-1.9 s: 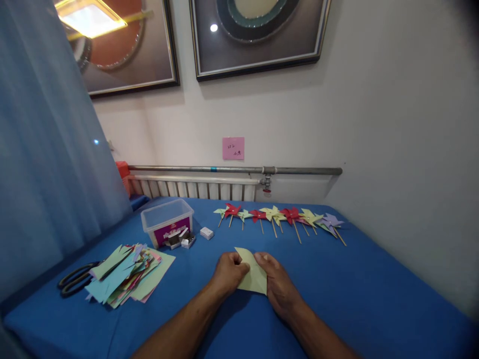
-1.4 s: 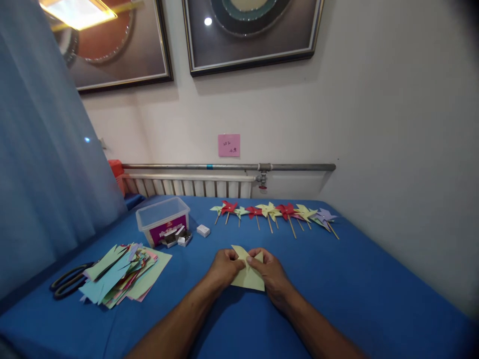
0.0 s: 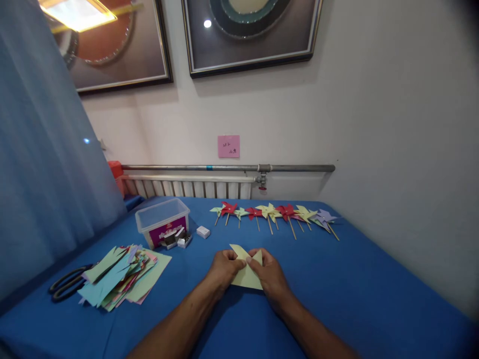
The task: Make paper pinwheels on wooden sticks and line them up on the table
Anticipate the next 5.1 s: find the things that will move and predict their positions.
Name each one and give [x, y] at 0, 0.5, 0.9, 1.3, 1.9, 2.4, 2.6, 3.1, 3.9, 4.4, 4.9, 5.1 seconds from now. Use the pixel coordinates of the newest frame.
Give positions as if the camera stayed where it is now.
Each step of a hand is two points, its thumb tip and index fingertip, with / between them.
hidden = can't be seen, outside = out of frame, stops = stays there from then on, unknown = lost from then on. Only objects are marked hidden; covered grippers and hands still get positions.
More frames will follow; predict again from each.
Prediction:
pale yellow paper pinwheel: [246, 267] [239, 259] [242, 262] [243, 264] [244, 264] [244, 264] [245, 265] [244, 265] [237, 250] stops
left hand: [247, 262]/[239, 263] [239, 253]/[231, 253] [242, 258]/[235, 258] [245, 259]/[237, 260] [246, 258]/[237, 260] [248, 259]/[238, 260] [247, 259]/[238, 260] [248, 261]/[241, 260] [239, 250]/[231, 252] [243, 253]/[239, 257] stops
right hand: [246, 255]/[249, 256] [246, 258]/[247, 237] [245, 256]/[247, 261] [246, 253]/[251, 261] [247, 257]/[250, 256] [246, 257]/[249, 249] [246, 258]/[249, 249] [245, 257]/[247, 246] [241, 257]/[240, 262] [246, 253]/[244, 257] [246, 252]/[245, 259] [246, 251]/[246, 254]

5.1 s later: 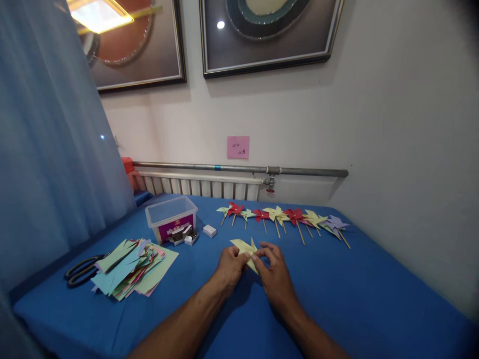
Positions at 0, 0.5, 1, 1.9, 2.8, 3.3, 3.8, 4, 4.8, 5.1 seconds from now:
pale yellow paper pinwheel: [248, 252] [250, 253] [250, 255] [253, 260] stops
left hand: [252, 254]/[248, 259] [254, 254]/[252, 255] [253, 257]/[249, 257] [257, 263]/[254, 260] [256, 258]/[252, 258] [253, 262]/[250, 253] [240, 262]/[250, 259] [246, 272]/[254, 271] [247, 258]/[251, 262] [247, 258]/[248, 260]

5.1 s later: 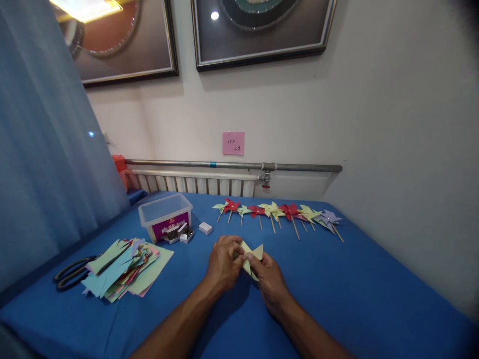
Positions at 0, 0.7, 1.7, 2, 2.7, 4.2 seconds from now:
left hand: [242, 254]/[243, 257] [239, 254]/[239, 248] [247, 256]/[239, 256] [247, 257]/[241, 255] [252, 257]/[247, 255] [190, 242]/[194, 248]

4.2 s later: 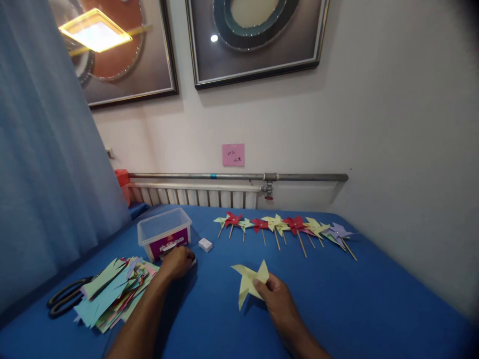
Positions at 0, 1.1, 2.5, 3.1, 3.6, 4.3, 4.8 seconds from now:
left hand: [188, 262]/[193, 268] [184, 250]/[185, 251] [215, 280]/[219, 283] [244, 277]/[247, 280] [239, 278]/[244, 281] stops

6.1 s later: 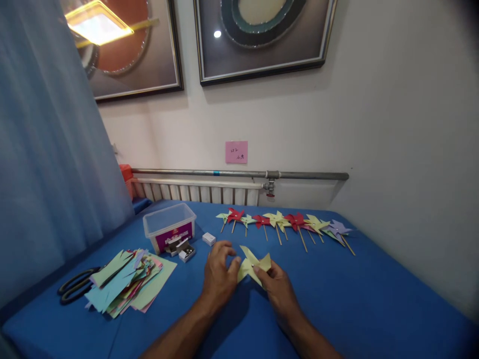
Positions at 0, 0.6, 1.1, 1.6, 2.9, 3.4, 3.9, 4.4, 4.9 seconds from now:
pale yellow paper pinwheel: [252, 265] [249, 271] [250, 273] [250, 273] [248, 278] [258, 270] [258, 267] stops
wooden stick: hidden hidden hidden hidden hidden [222, 236] [235, 249] [244, 271] [244, 271]
small metal thumbtack: [252, 265] [249, 274] [249, 275] [249, 274] hidden [256, 270] [258, 267] stops
left hand: [237, 258]/[238, 257] [254, 273]/[246, 272] [257, 274]/[253, 273] [254, 276]/[252, 276] unknown
right hand: [252, 262]/[250, 259] [247, 269]/[246, 265] [248, 270]/[246, 266] [248, 271]/[246, 268] [247, 274]/[245, 272] [255, 266]/[254, 262] [256, 263]/[256, 262] [258, 261]/[261, 259] [258, 261]/[260, 259]

